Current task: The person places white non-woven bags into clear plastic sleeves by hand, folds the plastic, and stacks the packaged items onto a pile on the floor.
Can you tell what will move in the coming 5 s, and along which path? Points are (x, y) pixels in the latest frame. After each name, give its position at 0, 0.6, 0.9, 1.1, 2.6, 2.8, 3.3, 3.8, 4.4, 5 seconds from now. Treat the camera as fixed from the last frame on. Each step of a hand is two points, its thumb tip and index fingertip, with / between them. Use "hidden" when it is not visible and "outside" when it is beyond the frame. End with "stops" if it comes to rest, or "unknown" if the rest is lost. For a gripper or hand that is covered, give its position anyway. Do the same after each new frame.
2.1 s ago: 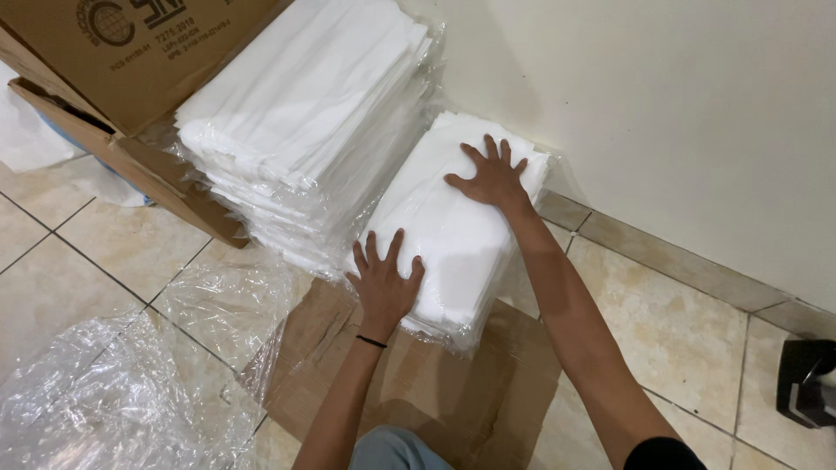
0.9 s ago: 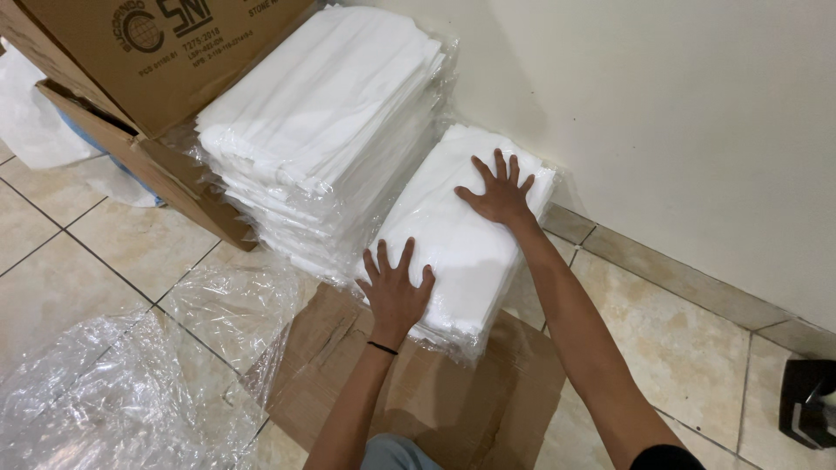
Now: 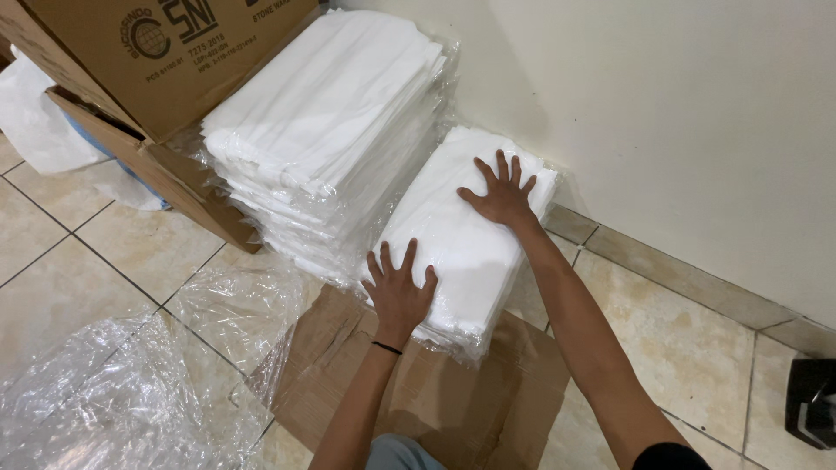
white non-woven bag: hidden outside outside outside (651, 416) (652, 412) (647, 391) stops
left hand: (430, 267)/(413, 243) (425, 274)/(401, 238) (681, 359)/(678, 333) outside/(762, 458) (599, 454)/(594, 430) outside/(617, 440) outside/(639, 459) outside outside outside
right hand: (456, 188)/(477, 161) (548, 229)/(553, 202) (761, 441)/(754, 418) outside outside outside outside outside outside outside

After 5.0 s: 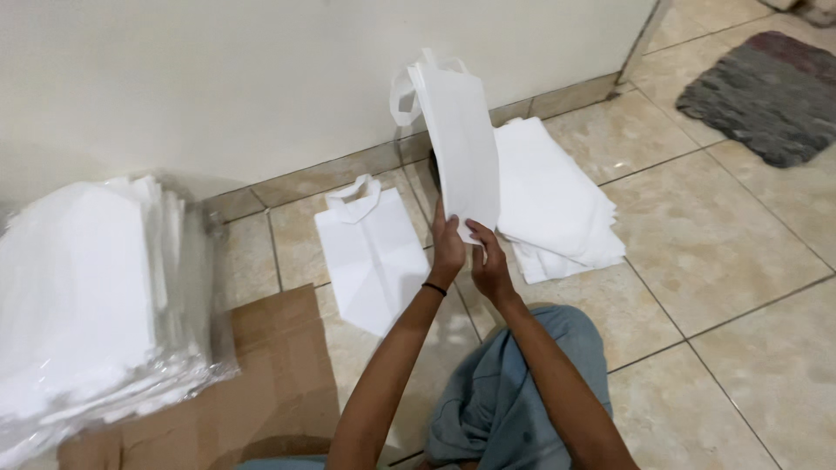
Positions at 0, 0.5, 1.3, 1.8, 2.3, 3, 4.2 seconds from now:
white non-woven bag: (460, 150) (400, 278) (384, 296) (384, 292) (386, 290) (379, 263) (379, 260)
left hand: (456, 215)/(443, 189) (396, 296)/(379, 276) (365, 318)/(353, 302) (366, 311)/(352, 299) (367, 310)/(351, 296) (360, 287)/(345, 276) (348, 312)/(352, 291)
right hand: (477, 242)/(470, 237) (448, 297)/(451, 291) (430, 307)/(442, 293) (421, 215)/(425, 209) (380, 158)/(386, 159) (386, 139)/(379, 156) (434, 291)/(425, 266)

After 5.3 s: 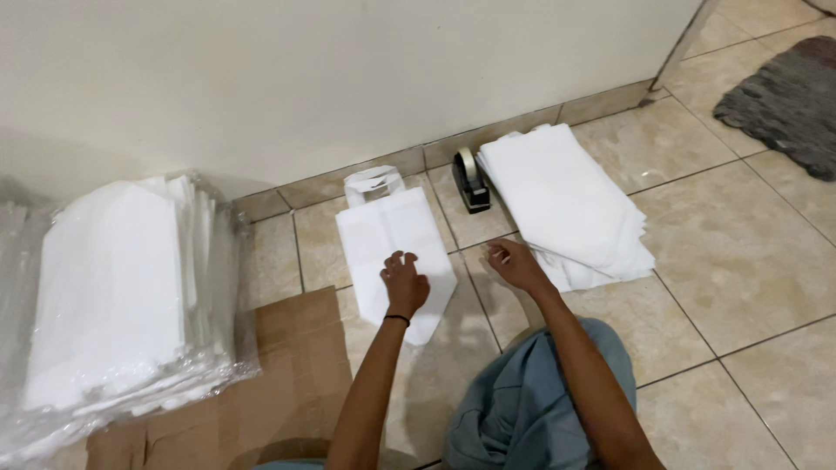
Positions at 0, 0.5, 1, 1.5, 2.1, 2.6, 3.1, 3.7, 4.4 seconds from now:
white non-woven bag: (559, 195) (559, 195) (555, 174) (494, 147) (404, 285) (401, 270) (413, 297) (399, 262) (394, 260)
left hand: (421, 280)/(415, 263) (532, 238)/(518, 229) (530, 231)/(527, 227) (465, 206)/(471, 203) (374, 316)/(364, 312) (363, 302)/(363, 297) (367, 323)/(374, 328) (360, 301)/(357, 291) (369, 305)/(360, 290)
right hand: (490, 257)/(484, 243) (546, 261)/(543, 229) (585, 213)/(579, 207) (555, 234)/(545, 231) (453, 313)/(459, 316) (449, 301)/(453, 301) (462, 329)/(465, 322) (444, 294)/(453, 278) (447, 290)/(439, 263)

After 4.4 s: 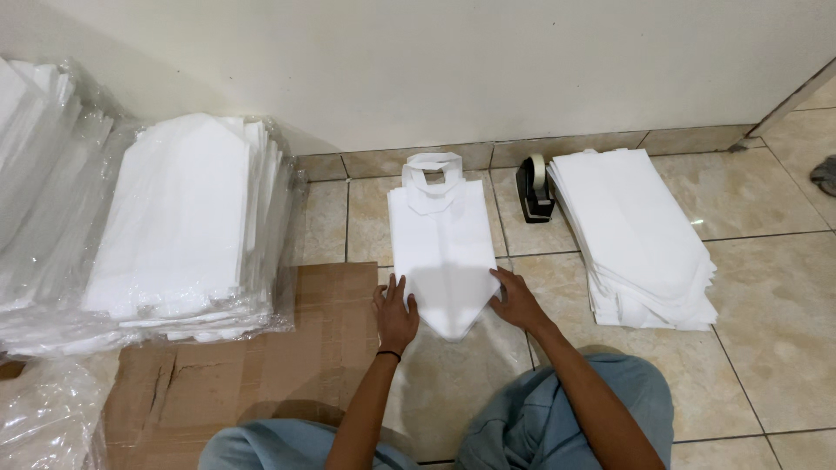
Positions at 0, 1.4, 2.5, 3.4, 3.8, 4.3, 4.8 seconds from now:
white non-woven bag: (627, 219) (627, 219) (603, 186) (457, 277) (454, 293) (453, 273) (451, 255)
left hand: (410, 295)/(404, 277) (593, 261)/(584, 249) (554, 215)/(549, 223) (413, 294)/(412, 297) (402, 310)/(401, 323) (402, 290)/(404, 290) (410, 267)/(401, 265)
right hand: (493, 299)/(490, 270) (590, 278)/(601, 242) (663, 278)/(654, 266) (512, 253)/(513, 244) (470, 194)/(477, 184) (481, 149)/(482, 147) (492, 242)/(493, 225)

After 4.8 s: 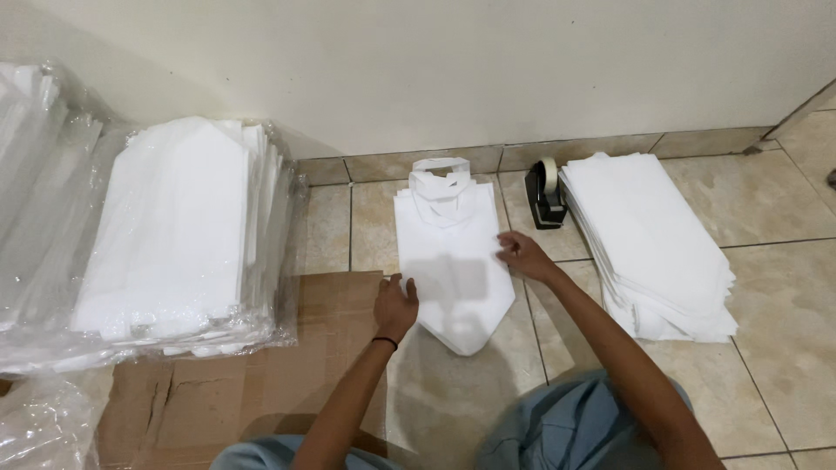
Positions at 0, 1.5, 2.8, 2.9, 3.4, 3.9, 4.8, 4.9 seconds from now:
white non-woven bag: (453, 268) (458, 264) (464, 251) stops
white non-woven bag: (644, 228) (644, 228) (644, 228) (644, 228) (676, 218) (697, 213) (599, 260) (555, 275)
left hand: (410, 282)/(401, 279) (419, 314)/(416, 286) (587, 293)/(574, 270) (588, 286)/(574, 270) (605, 271)/(596, 257) (653, 238)/(646, 235) (499, 240)/(496, 256) (475, 245)/(489, 257)
right hand: (496, 255)/(497, 236) (508, 312)/(509, 286) (597, 268)/(602, 263) (617, 255)/(615, 263) (703, 256)/(690, 246) (734, 263)/(726, 246) (622, 275)/(614, 254) (585, 287)/(577, 268)

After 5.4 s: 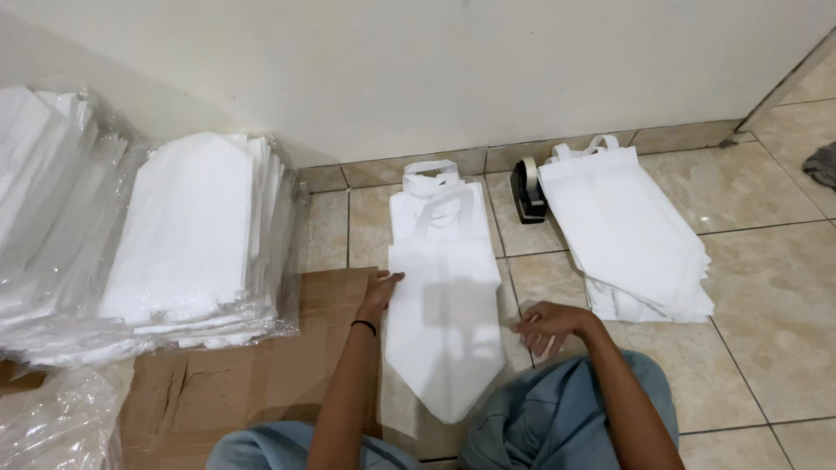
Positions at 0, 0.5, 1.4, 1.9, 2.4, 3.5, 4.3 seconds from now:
white non-woven bag: (444, 324) (442, 328) (434, 261) (431, 254) (436, 255) (437, 251) hidden
white non-woven bag: (618, 225) (618, 225) (618, 225) (618, 225) (618, 225) (598, 192) (452, 267)
left hand: (405, 273)/(387, 273) (393, 266)/(388, 264) (378, 220)/(374, 210) (378, 314)/(393, 257) (387, 299)/(397, 265) (562, 227)/(560, 237) (416, 277)/(412, 270)
right hand: (507, 331)/(523, 332) (468, 185)/(473, 197) (465, 171)/(468, 171) (488, 312)/(472, 247) (488, 294)/(482, 259) (630, 248)/(630, 231) (503, 292)/(500, 292)

